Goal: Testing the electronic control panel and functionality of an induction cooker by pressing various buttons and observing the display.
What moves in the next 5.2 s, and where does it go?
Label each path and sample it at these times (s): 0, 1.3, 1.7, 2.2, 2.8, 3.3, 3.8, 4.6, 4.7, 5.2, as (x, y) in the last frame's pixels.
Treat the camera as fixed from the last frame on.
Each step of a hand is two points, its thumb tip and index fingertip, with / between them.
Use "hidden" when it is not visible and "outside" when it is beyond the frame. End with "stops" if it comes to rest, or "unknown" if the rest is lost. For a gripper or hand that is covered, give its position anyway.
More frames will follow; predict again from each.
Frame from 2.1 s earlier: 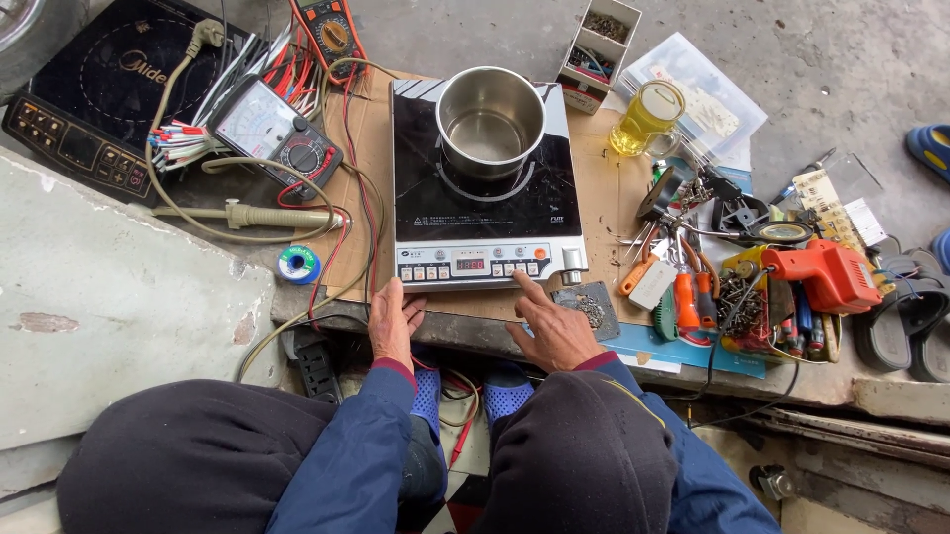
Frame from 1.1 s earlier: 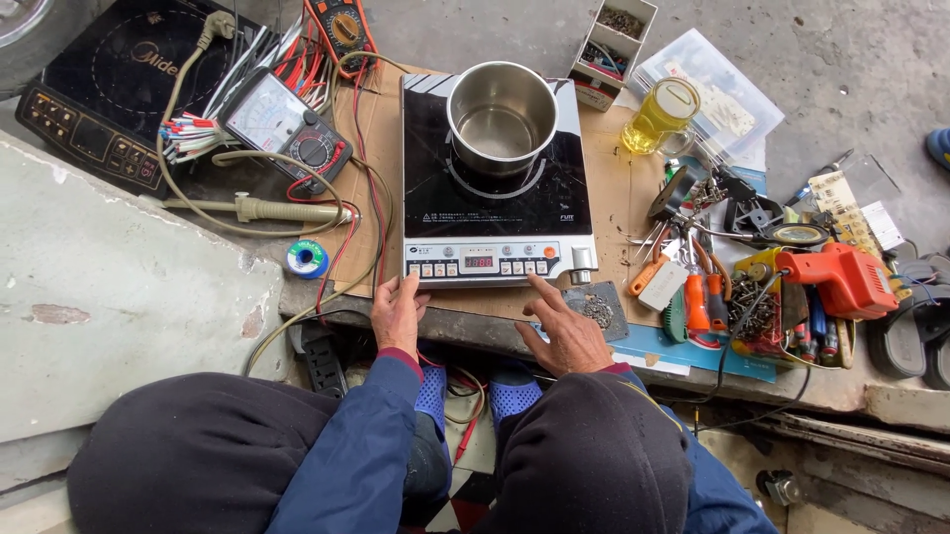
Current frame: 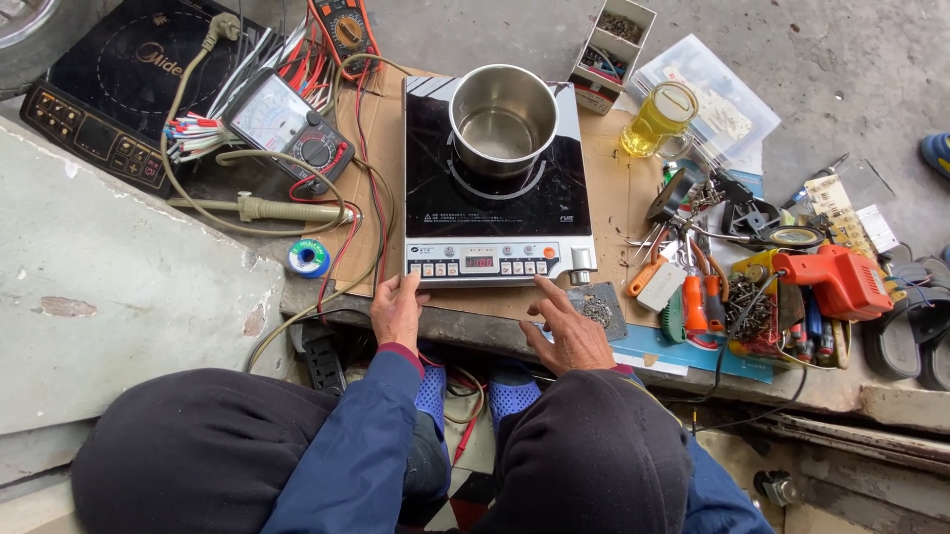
left hand: (419, 274)/(405, 276) (399, 277)/(398, 280) stops
right hand: (525, 328)/(535, 317) (570, 279)/(583, 282) (585, 276)/(576, 282) (574, 279)/(587, 282) (548, 296)/(554, 283) (527, 311)/(533, 302) (528, 311)/(537, 309) (512, 317)/(519, 310) stops

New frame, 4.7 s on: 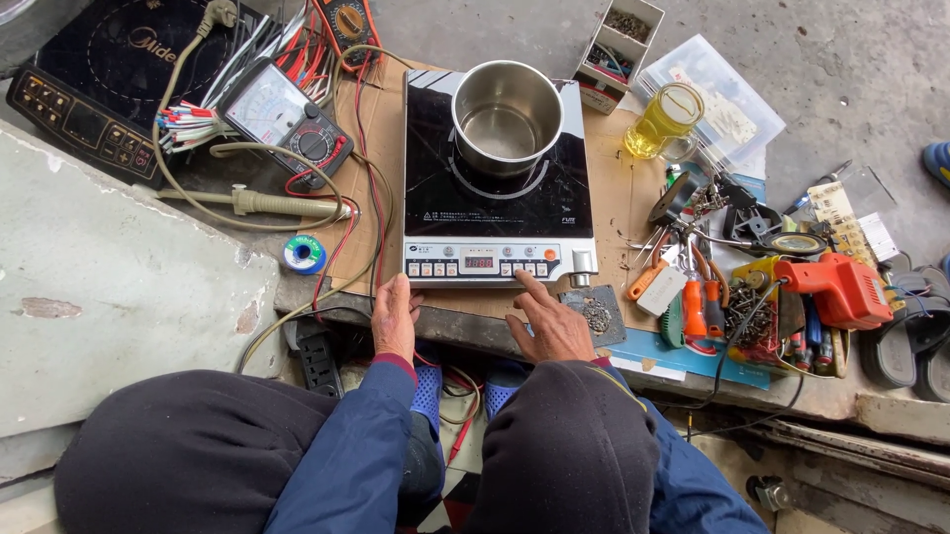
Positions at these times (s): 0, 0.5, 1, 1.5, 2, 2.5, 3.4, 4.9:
right hand: (512, 319)/(521, 311) (510, 319)/(521, 310) (498, 321)/(507, 309) (497, 327)/(507, 317) (499, 328)/(510, 321) (504, 336)/(513, 328) (505, 336)/(516, 331) (585, 295)/(582, 292)

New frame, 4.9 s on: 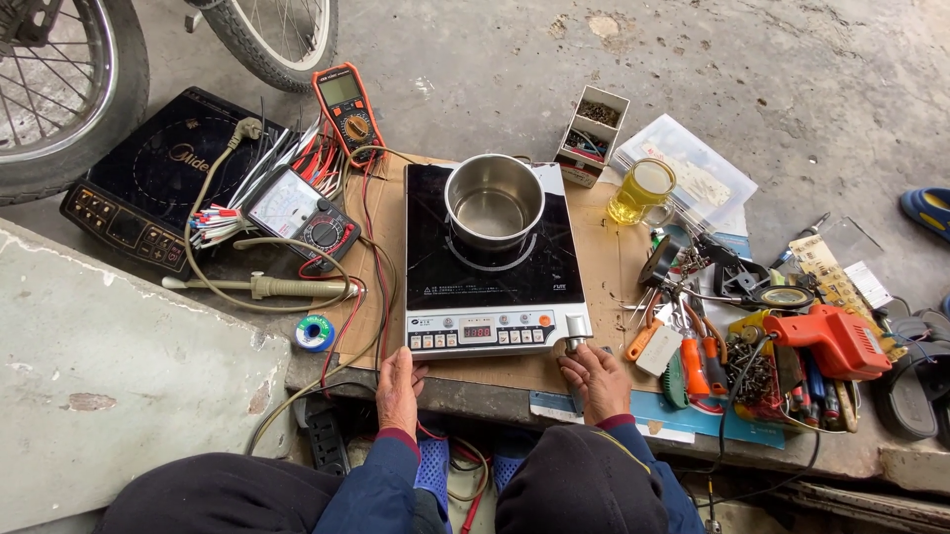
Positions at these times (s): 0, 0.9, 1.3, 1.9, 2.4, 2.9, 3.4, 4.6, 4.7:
left hand: (404, 354)/(411, 351) (405, 354)/(412, 352) (404, 354)/(412, 353) (404, 353)/(411, 351) (403, 341)/(401, 342) (408, 337)/(406, 339) (419, 330)/(410, 337) stops

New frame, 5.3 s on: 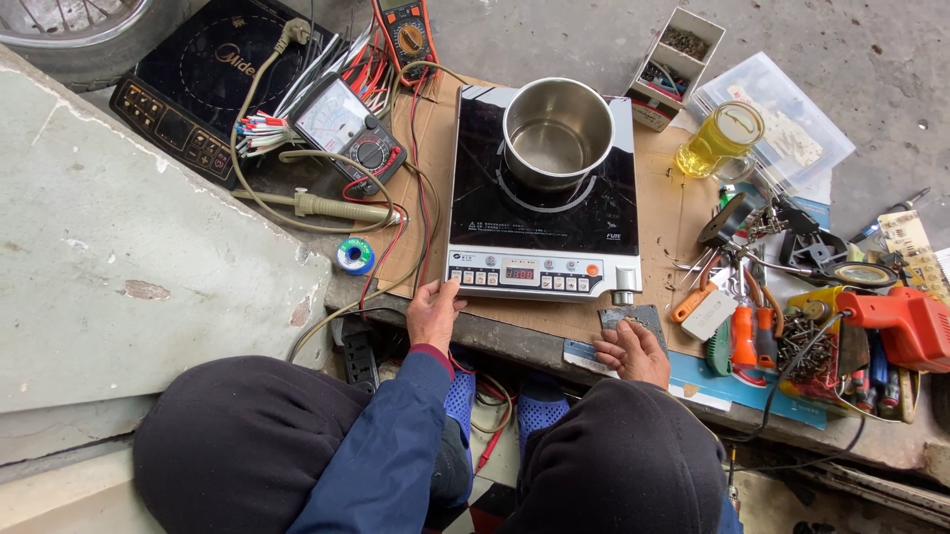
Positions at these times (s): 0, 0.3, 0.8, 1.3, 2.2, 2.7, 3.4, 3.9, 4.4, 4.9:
left hand: (459, 282)/(447, 282) (457, 280)/(444, 280) (457, 280)/(444, 280) (460, 282)/(448, 281) (473, 281)/(450, 281) (474, 280)/(448, 282) (495, 311)/(489, 323) (534, 361)/(521, 309) unknown
right hand: (624, 322)/(630, 322) (624, 323)/(631, 324) (624, 324)/(630, 325) (623, 323)/(629, 325) (623, 326)/(629, 327) (623, 331)/(629, 332) (567, 323)/(571, 306) (618, 298)/(639, 296) (627, 288)/(624, 293) (636, 285)/(614, 292)

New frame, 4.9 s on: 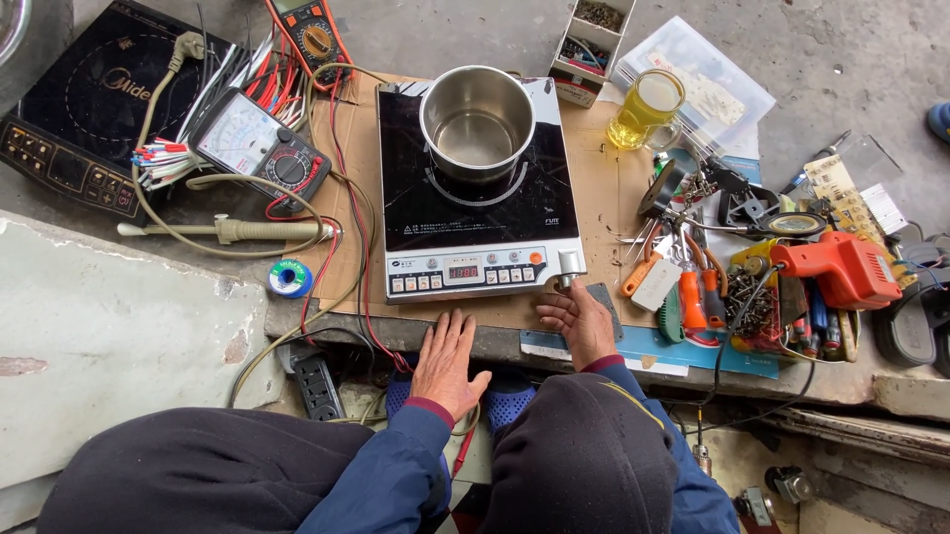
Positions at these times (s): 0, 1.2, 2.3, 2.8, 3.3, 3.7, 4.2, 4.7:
right hand: (579, 279)/(560, 287) (579, 281)/(563, 287) (503, 321)/(513, 308) (506, 334)/(516, 320) (508, 338)/(517, 324) (511, 333)/(523, 330) (512, 346)/(522, 340) (512, 351)/(520, 348)

